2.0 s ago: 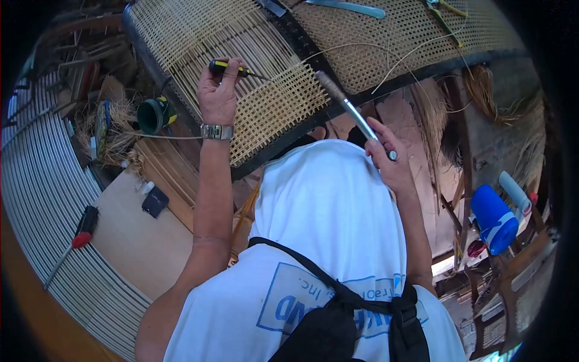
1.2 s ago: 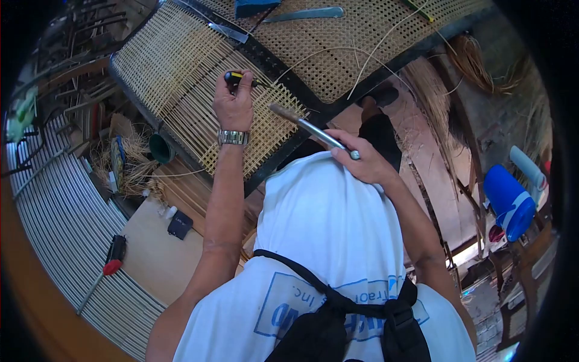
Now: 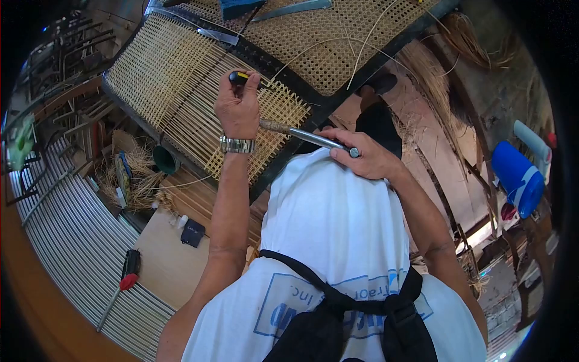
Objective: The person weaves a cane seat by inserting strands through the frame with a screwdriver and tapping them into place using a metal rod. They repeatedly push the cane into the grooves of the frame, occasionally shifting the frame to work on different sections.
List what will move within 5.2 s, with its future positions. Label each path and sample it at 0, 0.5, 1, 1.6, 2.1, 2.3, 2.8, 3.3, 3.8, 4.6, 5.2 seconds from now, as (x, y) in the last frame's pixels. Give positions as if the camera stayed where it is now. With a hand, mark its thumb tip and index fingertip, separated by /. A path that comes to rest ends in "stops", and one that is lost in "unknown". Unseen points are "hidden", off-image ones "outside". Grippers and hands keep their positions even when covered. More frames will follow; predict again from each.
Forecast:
black and yellow screwdriver: (249, 81) (255, 87) (260, 86) (258, 91) (272, 97) (273, 98) (260, 107) (242, 97) (246, 89) (237, 83) (244, 82)
metal rod with wrapped tip: (308, 137) (315, 136) (318, 142) (323, 141) (332, 144) (331, 130) (340, 140) (347, 132) (311, 119) (302, 129) (300, 138)
left hand: (259, 74)/(248, 73) (264, 81)/(253, 79) (269, 80)/(258, 79) (266, 85)/(256, 83) (278, 91)/(268, 90) (281, 92)/(272, 91) (265, 99)/(258, 98) (247, 91)/(239, 91) (255, 83)/(244, 82) (246, 76)/(233, 75) (252, 79)/(241, 78)
right hand: (332, 153)/(320, 134) (337, 152)/(326, 136) (343, 158)/(332, 141) (346, 161)/(339, 145) (357, 163)/(348, 147) (355, 153)/(348, 135) (364, 159)/(357, 143) (367, 153)/(360, 137) (334, 138)/(327, 124) (321, 141)/(312, 126) (320, 146)/(311, 131)

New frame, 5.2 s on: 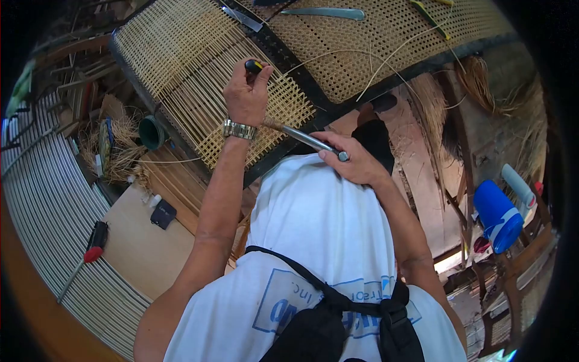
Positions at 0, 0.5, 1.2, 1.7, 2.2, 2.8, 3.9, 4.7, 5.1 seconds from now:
black and yellow screwdriver: (261, 70) (267, 76) (262, 78) (268, 82) (275, 85) (278, 86) (267, 78) (259, 80) (259, 77)
metal rod with wrapped tip: (304, 138) (306, 140) (304, 138) (307, 147) (307, 156) (311, 157) (307, 145) (308, 138) (306, 140)
left hand: (271, 69)/(259, 64) (276, 73)/(266, 68) (273, 76)/(263, 70) (278, 80)/(269, 75) (285, 84)/(276, 79) (292, 86)/(280, 78) (276, 75)/(263, 71) (271, 77)/(258, 72) (271, 73)/(258, 70)
right hand: (323, 150)/(316, 133) (325, 155)/(317, 138) (321, 160)/(315, 142) (324, 170)/(319, 151) (324, 173)/(319, 155) (329, 177)/(323, 159) (325, 161)/(319, 144) (322, 157)/(319, 140) (320, 157)/(317, 139)

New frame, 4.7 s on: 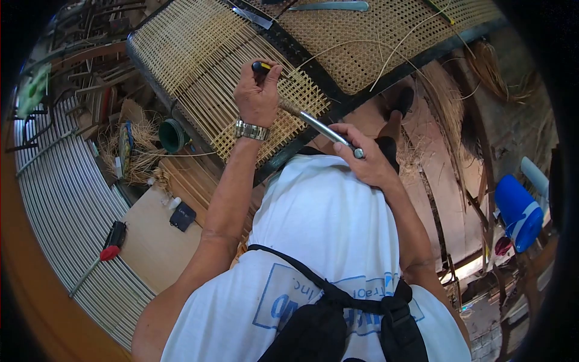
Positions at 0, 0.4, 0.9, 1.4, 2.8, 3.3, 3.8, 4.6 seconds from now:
black and yellow screwdriver: (270, 71) (269, 68) (270, 66) (274, 70) (280, 79) (293, 80) (297, 89) (297, 96)
metal rod with wrapped tip: (321, 128) (319, 129) (313, 123) (318, 126) (330, 135) (326, 139) (337, 149) (348, 150)
left hand: (281, 67)/(268, 63) (281, 64)/(268, 61) (278, 60)/(267, 57) (285, 66)/(274, 60) (289, 76)/(280, 70) (304, 77)/(293, 71) (306, 87)/(297, 80) (310, 96)/(303, 90)
right hand: (336, 145)/(333, 129) (335, 145)/(331, 128) (328, 138)/(323, 121) (334, 143)/(329, 125) (345, 159)/(339, 142) (342, 159)/(335, 142) (353, 170)/(349, 152) (360, 179)/(360, 159)

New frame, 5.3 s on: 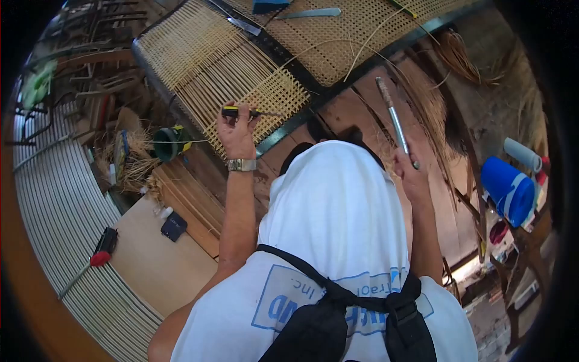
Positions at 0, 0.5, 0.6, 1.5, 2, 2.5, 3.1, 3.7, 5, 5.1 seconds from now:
black and yellow screwdriver: (246, 112) (245, 74) (244, 70) hidden hidden hidden (261, 68) (264, 69) (260, 62) (260, 63)
metal rod with wrapped tip: (396, 123) (359, 129) (358, 130) (290, 117) (293, 104) (286, 111) (285, 124) (307, 108) (285, 122) (285, 122)
left hand: (241, 104)/(234, 102) (248, 68)/(239, 67) (251, 66)/(241, 64) (255, 62)/(247, 56) (261, 60)/(253, 53) (260, 60)/(252, 53) (268, 67)/(261, 60) (271, 72)/(265, 63) (268, 62)/(260, 55) (269, 63)/(261, 57)
right hand: (397, 148)/(397, 136) (373, 154)/(367, 140) (371, 154)/(365, 139) (301, 136)/(298, 127) (298, 119)/(299, 112) (296, 125)/(297, 115) (298, 139)/(295, 124) (312, 137)/(310, 124) (299, 139)/(295, 125) (300, 138)/(296, 125)

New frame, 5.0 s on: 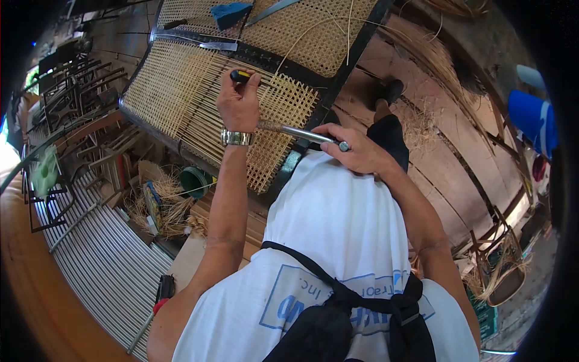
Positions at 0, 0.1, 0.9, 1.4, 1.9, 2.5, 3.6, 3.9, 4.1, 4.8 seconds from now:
black and yellow screwdriver: (249, 79) (250, 80) (264, 82) (270, 84) (275, 87) (251, 85) (239, 91) (242, 87) (245, 84) (246, 75)
metal rod with wrapped tip: (302, 134) (302, 133) (315, 133) (316, 139) (326, 124) (353, 119) (339, 99) (312, 125) (316, 115) (312, 90)
left hand: (258, 75)/(246, 71) (260, 76)/(248, 73) (273, 79)/(262, 73) (278, 82)/(267, 77) (283, 86)/(273, 81) (258, 79)/(247, 79) (245, 84)/(236, 85) (251, 81)/(238, 81) (252, 78)/(240, 78) (256, 74)/(244, 71)
right hand: (324, 147)/(314, 133) (324, 146)/(315, 132) (337, 148)/(329, 135) (339, 151)/(330, 136) (345, 147)/(338, 133) (378, 136)/(370, 125) (364, 115)/(356, 103) (337, 136)/(329, 125) (341, 127)/(333, 115) (338, 105)/(330, 95)

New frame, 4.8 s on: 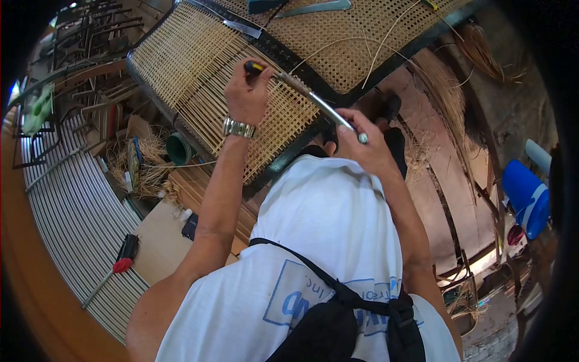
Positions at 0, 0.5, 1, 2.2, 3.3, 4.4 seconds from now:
black and yellow screwdriver: (261, 71) (262, 71) (258, 70) (273, 75) (274, 77) (278, 62)
metal rod with wrapped tip: (321, 105) (306, 110) (325, 120) (349, 99) (345, 119) (331, 99)
left hand: (272, 72)/(261, 66) (270, 70)/(260, 63) (268, 68)/(257, 62) (281, 76)/(270, 67) (281, 76)/(273, 68) (288, 65)/(278, 54)
right hand: (341, 127)/(337, 114) (322, 132)/(318, 118) (342, 142)/(339, 128) (360, 124)/(357, 110) (357, 143)/(352, 129) (349, 118)/(346, 106)

